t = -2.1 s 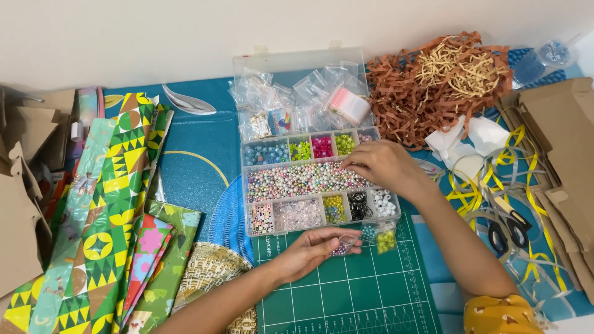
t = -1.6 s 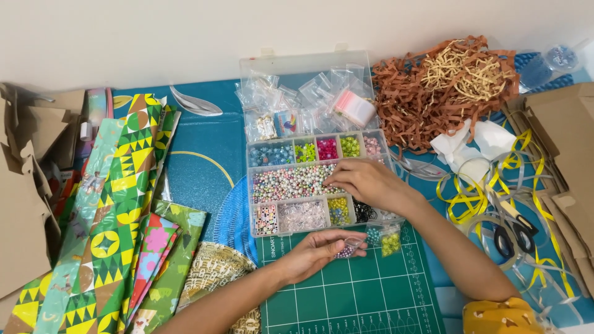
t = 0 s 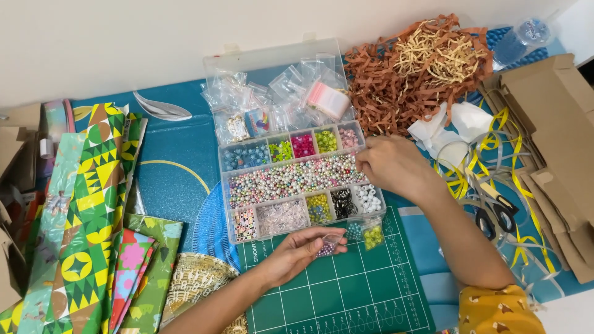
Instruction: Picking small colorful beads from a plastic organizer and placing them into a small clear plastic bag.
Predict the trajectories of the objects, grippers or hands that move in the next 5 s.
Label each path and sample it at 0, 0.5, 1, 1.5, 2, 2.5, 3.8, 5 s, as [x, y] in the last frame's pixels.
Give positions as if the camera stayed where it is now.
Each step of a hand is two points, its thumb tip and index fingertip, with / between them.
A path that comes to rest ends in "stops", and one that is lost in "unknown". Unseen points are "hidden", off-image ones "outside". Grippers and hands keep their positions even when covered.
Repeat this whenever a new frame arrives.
right hand: [362, 162]/[363, 170] [367, 151]/[365, 156] [354, 159]/[352, 165] [364, 166]/[351, 165] [355, 164]/[348, 167] [367, 164]/[364, 171] [361, 165]/[355, 164] [353, 160]/[348, 163]

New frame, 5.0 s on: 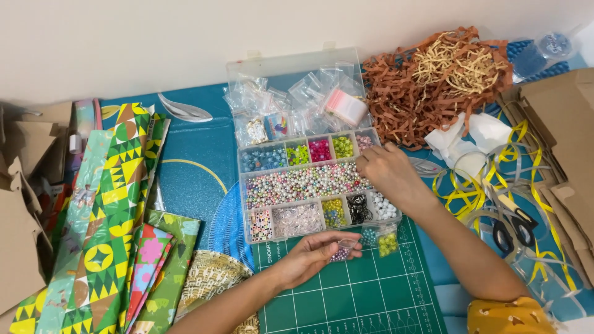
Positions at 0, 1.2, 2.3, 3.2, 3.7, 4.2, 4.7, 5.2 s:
right hand: [369, 167]/[364, 170] [348, 243]/[345, 239] [294, 192]/[288, 190] [293, 179]/[290, 176] [302, 175]/[282, 177] [302, 189]/[304, 185] [354, 243]/[348, 241] [362, 245]/[361, 230]

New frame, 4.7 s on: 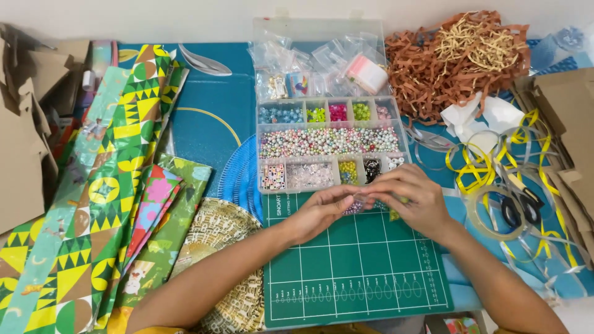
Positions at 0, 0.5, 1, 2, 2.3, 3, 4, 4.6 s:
small clear bag of purple beads: [357, 204] [362, 208] [362, 211] [366, 237] [370, 224] [362, 220] [360, 212] [358, 211]
left hand: [355, 196]/[370, 189] [362, 201]/[376, 192] [362, 204]/[374, 194] [351, 193]/[376, 195] [357, 204]/[375, 203] [357, 206]/[376, 211] [358, 199]/[379, 200] [361, 200]/[379, 200]
right hand: [371, 193]/[366, 189] [379, 196]/[381, 177] [370, 207]/[370, 203] [371, 227]/[372, 219] [369, 210]/[376, 206] [367, 213]/[370, 207] [386, 132]/[395, 138] [409, 127]/[402, 142]

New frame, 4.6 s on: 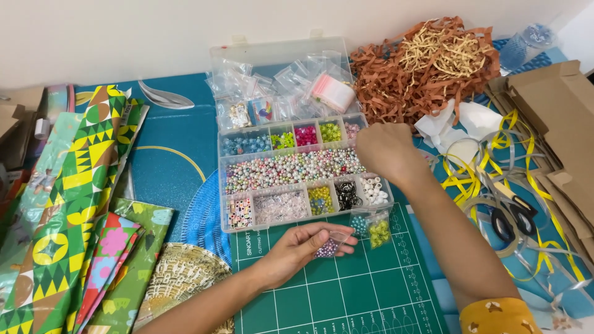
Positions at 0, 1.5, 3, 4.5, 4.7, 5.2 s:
left hand: [329, 234]/[351, 230] [332, 236]/[354, 230] [325, 228]/[344, 218] [326, 236]/[349, 238] stops
right hand: [379, 145]/[374, 162] [346, 140]/[342, 148] [348, 226]/[341, 223] [239, 158]/[232, 167] [238, 158]/[235, 164] [233, 158]/[236, 165]

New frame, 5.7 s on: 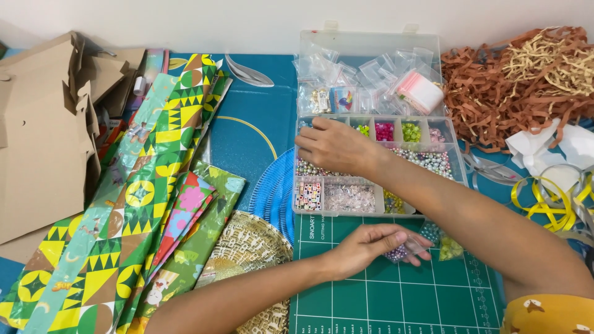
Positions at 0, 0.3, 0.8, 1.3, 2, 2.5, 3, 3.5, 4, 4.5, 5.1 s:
left hand: [406, 237]/[428, 243] [407, 237]/[429, 243] [408, 238]/[430, 244] [408, 238]/[430, 244] [409, 239]/[430, 244] [410, 240]/[431, 243] [409, 239]/[430, 243] [410, 233]/[432, 242] [402, 226]/[420, 226] [403, 227]/[417, 221] [406, 229]/[425, 225]
right hand: [310, 146]/[311, 152] [306, 153]/[307, 152] [309, 180]/[304, 178] [308, 172]/[302, 168] [306, 174]/[302, 173] [305, 173]/[302, 174] [332, 160]/[328, 157] [374, 156]/[374, 153] [412, 222]/[407, 215] [426, 232]/[418, 225] [426, 235]/[416, 226]

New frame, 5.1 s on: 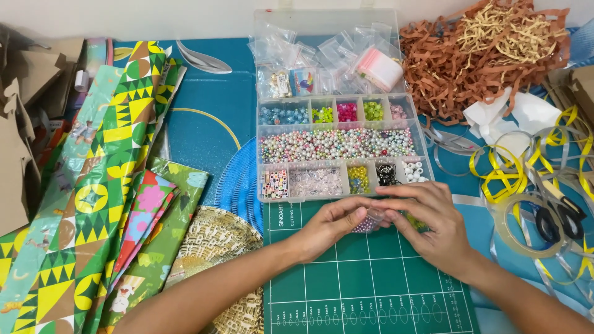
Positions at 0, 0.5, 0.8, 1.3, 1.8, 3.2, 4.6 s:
small clear bag of purple beads: [368, 222] [373, 217] [375, 223] [367, 229] [368, 228] [367, 234] [366, 235]
left hand: [368, 207]/[387, 202] [376, 234]/[389, 210] [371, 220]/[393, 214] [368, 221]/[385, 215] [368, 222]/[385, 211] [370, 227]/[392, 217] [371, 229]/[392, 218]
right hand: [387, 211]/[377, 203] [389, 211]/[388, 206] [392, 213]/[389, 209] [381, 227]/[373, 216] [381, 228]/[381, 218] [264, 157]/[262, 158] [266, 159]/[264, 153]

